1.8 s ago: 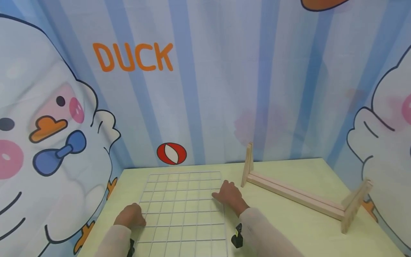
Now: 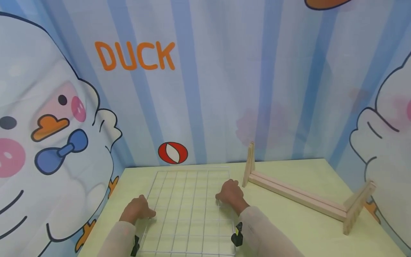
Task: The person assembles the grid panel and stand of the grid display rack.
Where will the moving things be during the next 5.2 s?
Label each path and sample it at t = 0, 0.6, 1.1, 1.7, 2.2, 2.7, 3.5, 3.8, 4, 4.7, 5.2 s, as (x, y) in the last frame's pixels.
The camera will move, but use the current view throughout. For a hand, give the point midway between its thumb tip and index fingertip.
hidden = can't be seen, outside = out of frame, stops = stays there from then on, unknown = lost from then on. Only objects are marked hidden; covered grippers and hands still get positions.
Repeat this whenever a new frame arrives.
white wire grid panel: (190, 208) (190, 193) (186, 183) (184, 173) (184, 164) (182, 157) (182, 154) (181, 154) (181, 154) (180, 155) (179, 157)
left hand: (152, 201) (150, 190) (148, 182) (147, 176) (147, 168) (145, 164) (155, 161) (169, 157) (175, 155) (178, 155) (178, 155)
right hand: (221, 188) (221, 172) (220, 161) (221, 150) (223, 141) (223, 135) (223, 134) (222, 134) (222, 134) (221, 135) (220, 137)

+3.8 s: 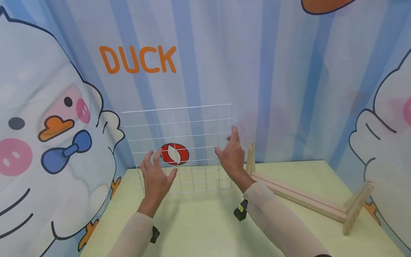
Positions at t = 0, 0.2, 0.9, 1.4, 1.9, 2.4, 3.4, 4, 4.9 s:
left hand: (171, 157) (176, 155) (179, 155) (179, 156) stops
right hand: (222, 135) (222, 135) (221, 137) (220, 139) (221, 139) (220, 140) (244, 143) (278, 153) (348, 175)

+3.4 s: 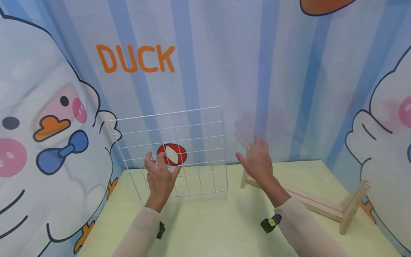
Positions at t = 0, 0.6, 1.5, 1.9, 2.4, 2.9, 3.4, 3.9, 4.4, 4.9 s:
wooden rack stand: (294, 196) (294, 196) (294, 196) (294, 196) (293, 196) (290, 195) (286, 193) (277, 190) (268, 188) (259, 186)
right hand: (243, 143) (276, 153) (345, 174) (352, 179) (352, 181) (349, 179) (341, 174) (328, 169) (315, 164) (301, 159)

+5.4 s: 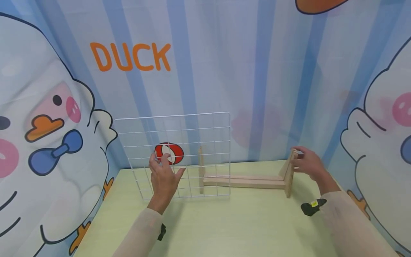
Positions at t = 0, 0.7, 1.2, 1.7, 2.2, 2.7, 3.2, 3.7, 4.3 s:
white wire grid panel: (179, 160) (181, 158) (182, 158) (184, 156) (185, 142) (192, 126) (202, 112) (215, 105) (216, 105)
wooden rack stand: (244, 183) (232, 181) (226, 181) (221, 181) stops
left hand: (178, 159) (180, 158) (182, 158) (183, 156) (185, 144) (191, 130) (200, 118) (211, 111) (214, 110)
right hand: (284, 152) (270, 149) (263, 149) stops

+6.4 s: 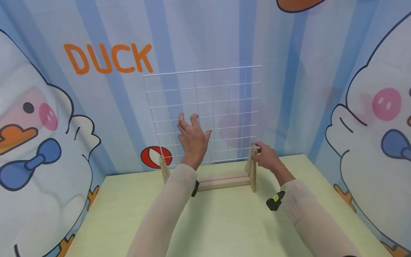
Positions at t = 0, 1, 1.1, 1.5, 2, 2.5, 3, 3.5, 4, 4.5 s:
white wire grid panel: (205, 121) (206, 121) (206, 121) (206, 122) (206, 122) (208, 120) (206, 123) (206, 124) (205, 125) (207, 130)
left hand: (203, 123) (203, 124) (203, 124) (203, 124) (202, 125) (175, 111) (159, 99) (158, 100) (158, 103) (161, 107)
right hand: (248, 147) (249, 92) (248, 91) (249, 90) (248, 89) (251, 89) (247, 90) (247, 91) (246, 93) (246, 99)

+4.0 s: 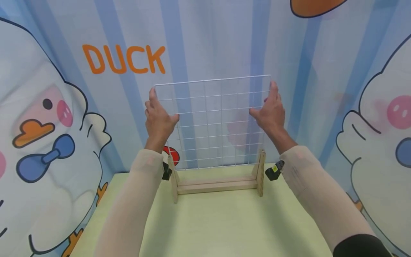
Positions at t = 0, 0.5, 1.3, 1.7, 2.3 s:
white wire grid panel: (215, 127) (216, 132) (217, 144) (216, 147) (216, 148)
left hand: (169, 103) (171, 108) (173, 119) (174, 124) (174, 127)
right hand: (256, 96) (256, 102) (255, 115) (254, 119) (253, 123)

